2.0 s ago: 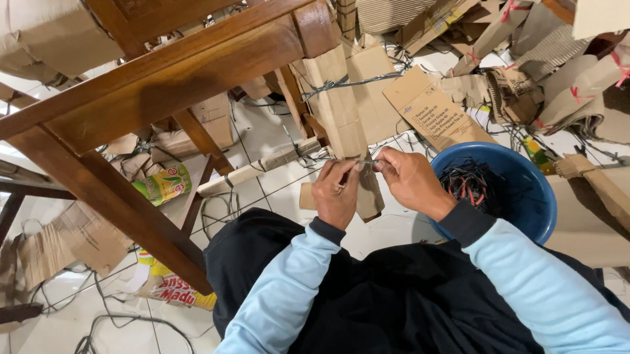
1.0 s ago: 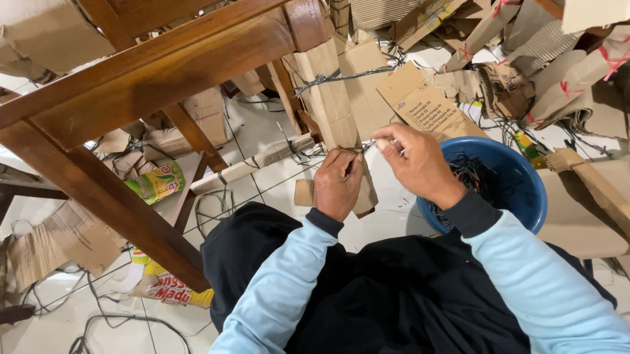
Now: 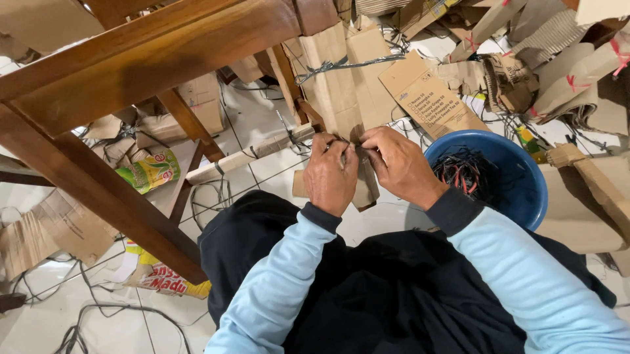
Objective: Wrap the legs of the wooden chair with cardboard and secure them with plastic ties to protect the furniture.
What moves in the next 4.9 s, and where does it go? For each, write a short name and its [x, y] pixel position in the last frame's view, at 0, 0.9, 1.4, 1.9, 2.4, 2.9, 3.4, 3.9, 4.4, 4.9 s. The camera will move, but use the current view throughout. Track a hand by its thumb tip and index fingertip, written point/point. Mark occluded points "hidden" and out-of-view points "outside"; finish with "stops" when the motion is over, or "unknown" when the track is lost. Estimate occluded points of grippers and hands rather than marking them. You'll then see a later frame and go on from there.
black plastic tie: [355, 145] [349, 144] [351, 149] [350, 153] [349, 153] [348, 153] [346, 151] [336, 154] [338, 151] [352, 158]
left hand: [349, 147]/[347, 152] [347, 149]/[346, 152] [347, 157]/[345, 152] [347, 173]/[347, 167] [354, 162]/[356, 168] [352, 159]/[352, 159] [339, 156]/[341, 158] [336, 154]/[339, 158] [335, 152]/[338, 152] [342, 157]/[350, 161]
right hand: [365, 147]/[363, 146] [361, 150]/[356, 147] [360, 151]/[362, 152] [363, 150]/[366, 157] [360, 152]/[368, 159] [359, 152]/[365, 155] [358, 146]/[369, 153] [339, 168]/[350, 178] [351, 153]/[355, 163] [360, 153]/[364, 164]

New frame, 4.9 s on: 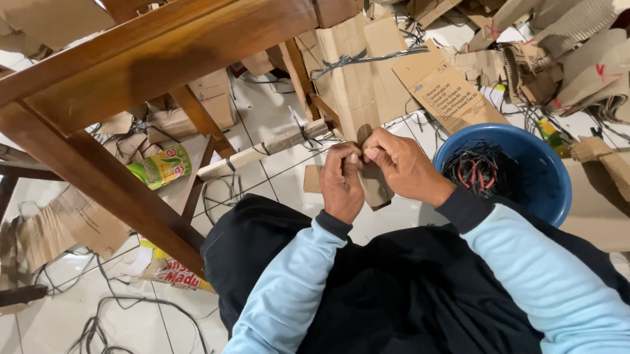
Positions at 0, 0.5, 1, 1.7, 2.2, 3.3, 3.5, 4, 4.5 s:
black plastic tie: [359, 151] [368, 145] [375, 139] [370, 138] [368, 141] [357, 144] [351, 150] [363, 147] [377, 140]
left hand: [349, 150]/[356, 154] [359, 144]/[367, 144] [367, 141]/[364, 140] [348, 142]/[346, 134] [349, 150]/[349, 150] [345, 155]/[348, 152] [344, 158]/[346, 157] [352, 152]/[353, 156] [366, 149]/[369, 151]
right hand: [367, 146]/[371, 157] [382, 134]/[380, 147] [387, 137]/[391, 148] [394, 133]/[392, 139] [392, 140]/[390, 145] [354, 158]/[357, 169] [359, 147]/[365, 162] [378, 137]/[380, 150] [388, 136]/[392, 150]

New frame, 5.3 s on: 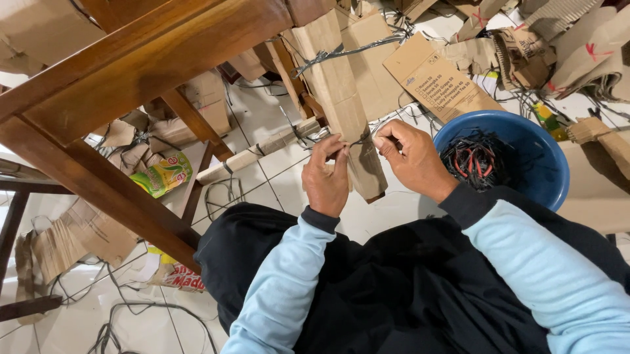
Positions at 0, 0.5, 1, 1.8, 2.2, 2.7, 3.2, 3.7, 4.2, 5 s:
black plastic tie: [360, 142] [359, 141] [362, 141] [358, 145] [359, 146] [354, 125] [344, 134] [349, 143] stops
left hand: [343, 147]/[338, 133] [342, 148]/[334, 134] [354, 149]/[352, 143] [352, 148]/[349, 150] [351, 149]/[346, 151] [337, 147]/[334, 151] [338, 145]/[337, 141] [345, 149]/[346, 142] stops
right hand: [377, 136]/[377, 144] [379, 135]/[379, 141] [376, 138]/[376, 144] [367, 142]/[364, 141] [368, 149]/[360, 141] [378, 125]/[384, 129] [364, 139]/[367, 138] [355, 143]/[356, 145] [357, 145]/[355, 145] [361, 147]/[359, 150]

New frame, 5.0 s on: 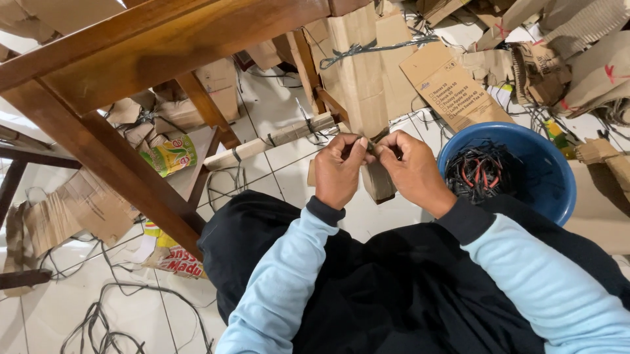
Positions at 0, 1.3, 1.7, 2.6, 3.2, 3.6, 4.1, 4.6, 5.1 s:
black plastic tie: [371, 143] [372, 137] [372, 136] [377, 132] [374, 129] [382, 132] [377, 143] [372, 139] [364, 141]
left hand: [362, 140]/[367, 142] [367, 145]/[369, 146] [366, 142]/[367, 143] [370, 141]/[371, 145] [363, 138]/[367, 143] [370, 138]/[374, 143] [367, 137]/[372, 141] [359, 139]/[364, 146] [349, 142]/[353, 147]
right hand: [381, 146]/[379, 149] [379, 139]/[379, 141] [382, 147]/[375, 140] [384, 148]/[376, 129] [382, 152]/[374, 131] [391, 148]/[384, 132] [380, 144]/[377, 131] [385, 134]/[386, 142] [388, 140]/[388, 150]

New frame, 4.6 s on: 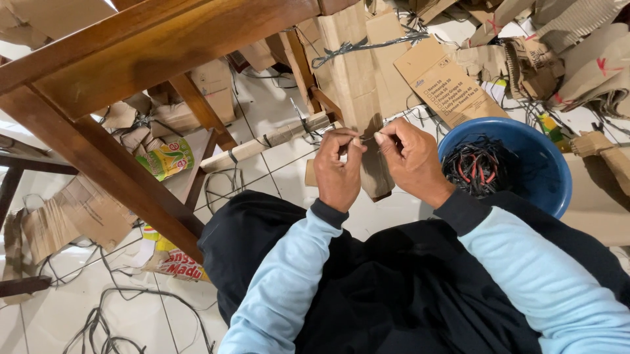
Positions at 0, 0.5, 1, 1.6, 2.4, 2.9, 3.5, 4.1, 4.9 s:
left hand: [354, 138]/[360, 145] [345, 142]/[349, 146] [344, 140]/[348, 147] [347, 141]/[351, 149] [365, 136]/[368, 132] [366, 141]/[373, 136] [365, 144]/[374, 140] [365, 147]/[371, 146] [367, 145]/[368, 145]
right hand: [381, 133]/[382, 140] [383, 138]/[383, 148] [383, 138]/[383, 149] [375, 140]/[382, 154] [384, 137]/[386, 146] [376, 136]/[382, 143] [388, 142]/[372, 122] [381, 137]/[365, 134] [377, 135]/[374, 131]

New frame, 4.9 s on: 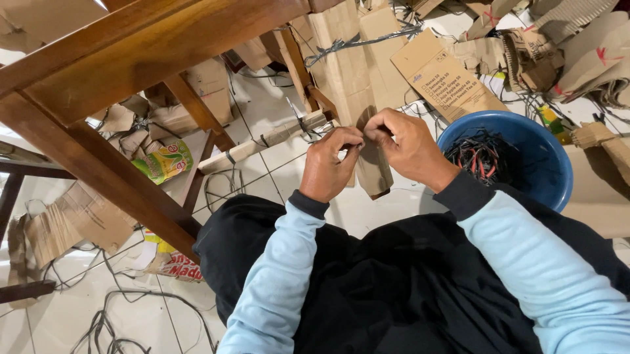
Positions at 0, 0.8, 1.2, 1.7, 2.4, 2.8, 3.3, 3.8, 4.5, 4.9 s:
right hand: [370, 132]/[367, 128] [369, 134]/[370, 132] [381, 122]/[374, 121] [374, 128]/[373, 135] [371, 135]/[371, 137] [371, 133]/[372, 138] [374, 128]/[375, 132] [368, 127]/[368, 133] [382, 139]/[382, 124] [370, 122]/[370, 120]

